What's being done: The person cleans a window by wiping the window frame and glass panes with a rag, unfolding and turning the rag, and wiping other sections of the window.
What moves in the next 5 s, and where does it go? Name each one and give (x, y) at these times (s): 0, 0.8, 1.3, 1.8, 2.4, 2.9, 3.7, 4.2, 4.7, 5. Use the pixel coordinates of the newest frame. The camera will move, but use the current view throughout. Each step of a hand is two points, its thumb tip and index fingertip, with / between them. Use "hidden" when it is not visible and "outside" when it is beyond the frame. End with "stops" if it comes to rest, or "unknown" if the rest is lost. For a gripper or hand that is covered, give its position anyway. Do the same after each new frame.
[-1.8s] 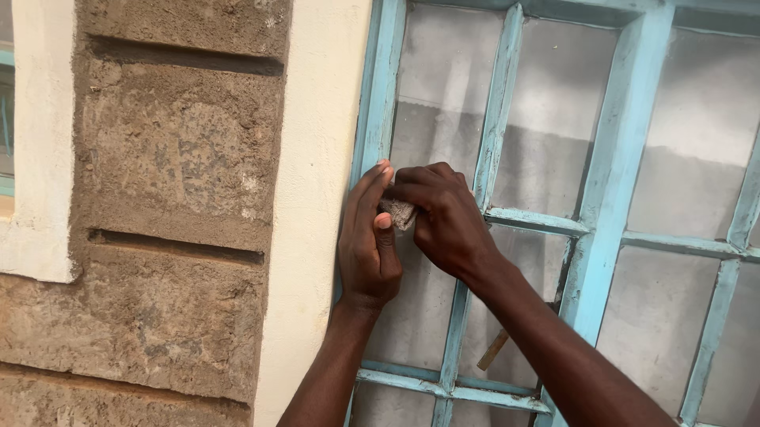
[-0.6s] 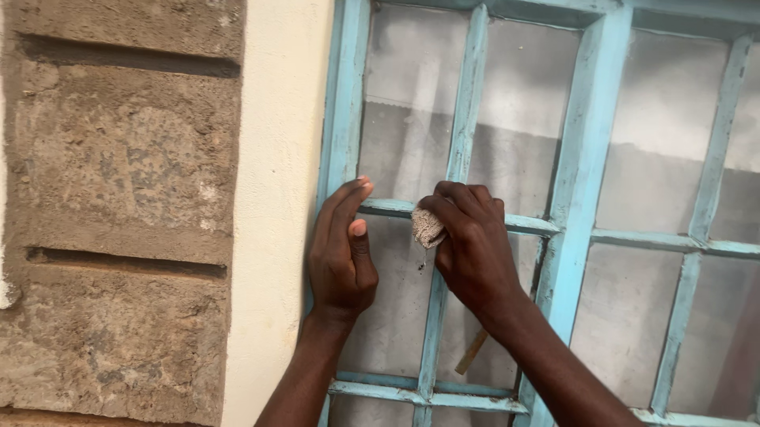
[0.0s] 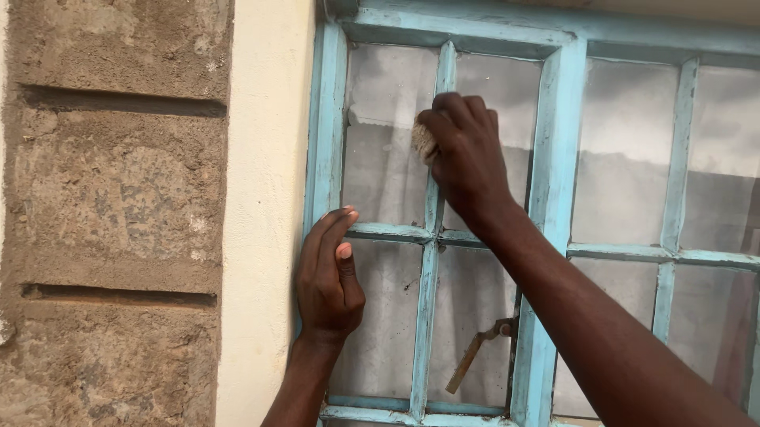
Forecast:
beige cleaning rag: (424, 138) (445, 145) (450, 217) (454, 238) (419, 205) (349, 210) (325, 168) (362, 355) outside outside
left hand: (343, 242)/(352, 215) (388, 250)/(387, 226) (388, 249)/(389, 228) (385, 247)/(387, 232) (379, 246)/(381, 230) (351, 245)/(327, 202) (341, 247)/(333, 225) (289, 349)/(331, 334) outside outside
right hand: (441, 140)/(427, 124) (464, 155)/(448, 133) (473, 220)/(452, 198) (480, 232)/(449, 212) (449, 195)/(427, 170) (384, 203)/(357, 181) (347, 177)/(339, 151) (362, 348)/(358, 341) outside outside

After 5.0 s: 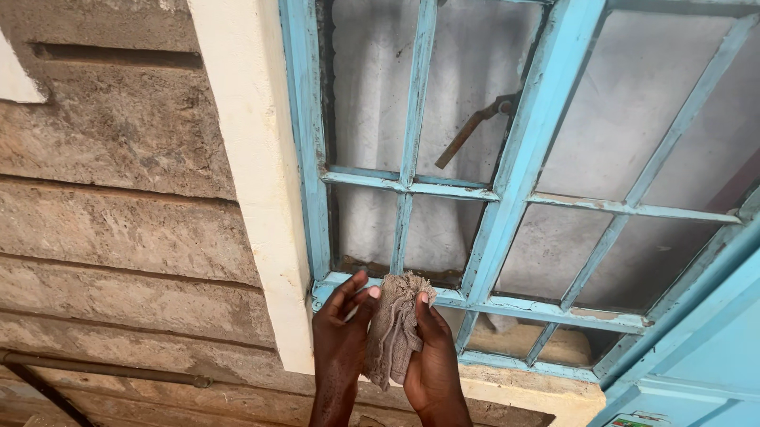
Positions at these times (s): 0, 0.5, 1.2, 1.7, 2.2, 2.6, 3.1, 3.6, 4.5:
beige cleaning rag: (395, 326) (370, 312) (260, 6) outside outside outside outside outside outside
left hand: (375, 288)/(364, 273) (351, 297)/(358, 297) (291, 19)/(264, 12) outside outside outside outside outside outside
right hand: (425, 296)/(402, 294) (416, 303)/(399, 297) (453, 173)/(436, 177) (571, 87)/(551, 97) outside outside outside outside outside

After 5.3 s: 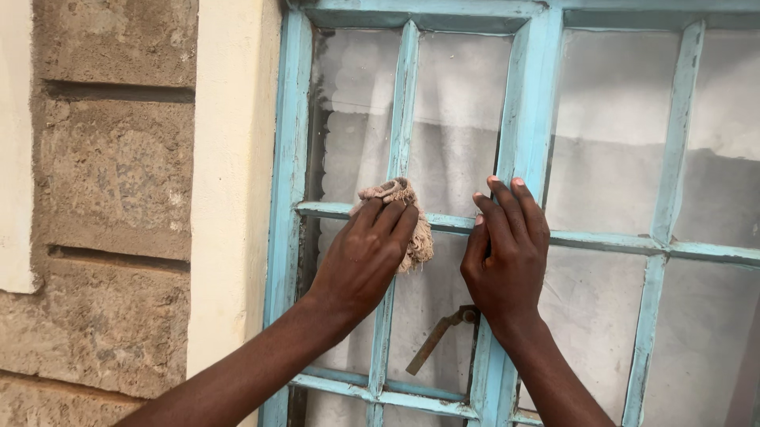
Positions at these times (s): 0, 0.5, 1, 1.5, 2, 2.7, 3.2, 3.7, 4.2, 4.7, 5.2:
beige cleaning rag: (406, 221) (415, 170) (450, 232) (477, 200) (519, 199) (499, 243) (525, 174) (479, 250) (426, 307) outside outside
left hand: (385, 239)/(406, 209) (395, 163)/(416, 148) (423, 233)/(436, 217) (464, 199)/(474, 177) (495, 193)/(515, 172) (479, 232)/(496, 223) (492, 183)/(522, 147) (463, 283)/(486, 253) (425, 343)/(435, 308) outside outside
right hand: (485, 221)/(478, 200) (485, 226)/(477, 203) (500, 237)/(476, 220) (532, 242)/(522, 202) (565, 243)/(551, 213) (540, 258)/(529, 238) (562, 265)/(555, 248) (485, 305)/(491, 257) (484, 370)/(492, 315) outside outside

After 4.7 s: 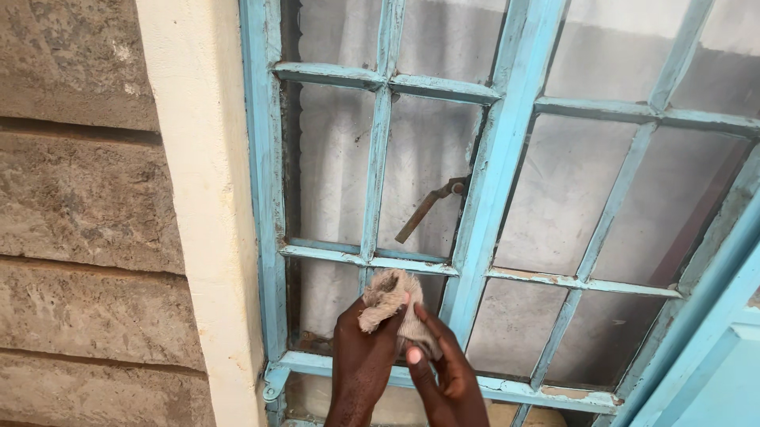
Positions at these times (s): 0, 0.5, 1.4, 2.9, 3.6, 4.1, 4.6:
beige cleaning rag: (393, 305) (398, 350) (458, 135) (361, 231) (259, 157) (256, 111) (261, 199)
left hand: (400, 308)/(399, 289) (381, 318)/(364, 333) (327, 275)/(351, 282) (316, 260)/(331, 275) (272, 258)/(281, 251) (270, 267)/(278, 261) (263, 287)/(266, 283)
right hand: (413, 345)/(420, 309) (419, 354)/(411, 348) (445, 170)/(444, 134) (368, 257)/(350, 211) (263, 168)/(264, 136) (261, 133)/(244, 104) (265, 215)/(242, 181)

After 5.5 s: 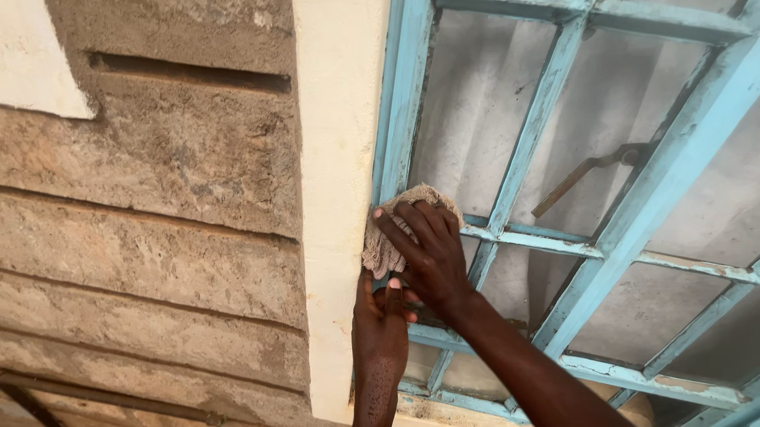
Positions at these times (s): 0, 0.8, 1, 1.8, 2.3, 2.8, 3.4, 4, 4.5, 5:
beige cleaning rag: (398, 231) (395, 224) (395, 231) (430, 233) (425, 244) (410, 242) (398, 254) (392, 268) (498, 237) (492, 246)
left hand: (393, 281)/(376, 270) (396, 289)/(375, 280) (399, 300)/(405, 301) (400, 288)/(372, 280) (397, 286)/(372, 276) (383, 294)/(372, 283) (383, 286)/(407, 291) (418, 275)/(391, 264) (485, 277)/(490, 223) (483, 269)/(491, 227)
right hand: (402, 242)/(379, 211) (389, 244)/(372, 233) (401, 251)/(378, 242) (443, 252)/(426, 218) (438, 266)/(434, 224) (407, 256)/(416, 219) (402, 271)/(401, 233) (476, 325)/(471, 297) (552, 316)/(538, 303) (571, 320)/(554, 307)

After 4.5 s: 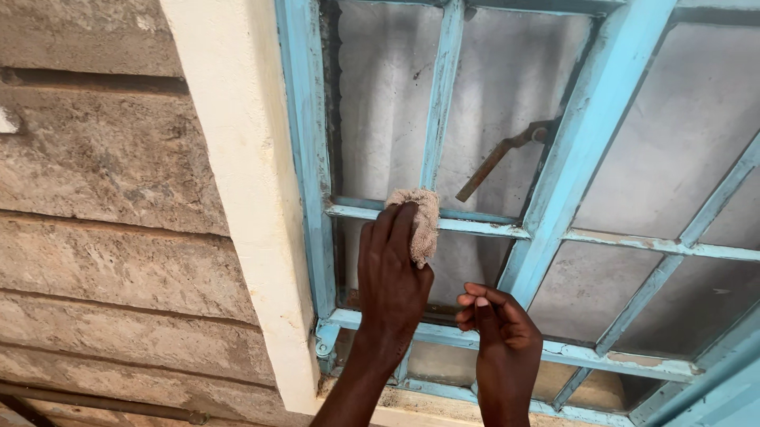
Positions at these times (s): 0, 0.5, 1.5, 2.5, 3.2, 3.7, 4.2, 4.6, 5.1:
beige cleaning rag: (419, 222) (412, 231) (528, 248) (516, 233) (519, 311) (507, 290) (519, 238) (523, 241) (530, 244)
left hand: (411, 262)/(408, 207) (407, 254)/(408, 211) (509, 267)/(526, 227) (501, 255)/(522, 228) (505, 334)/(531, 289) (535, 299)/(519, 272) (517, 251)/(523, 220) (516, 256)/(531, 227) (518, 259)/(527, 224)
right hand: (480, 297)/(469, 285) (496, 300)/(483, 288) (564, 316)/(548, 306) (591, 333)/(575, 319) (549, 307)/(519, 298) (533, 304)/(516, 290) (571, 305)/(548, 292) (556, 302)/(532, 289) (579, 306)/(556, 294)

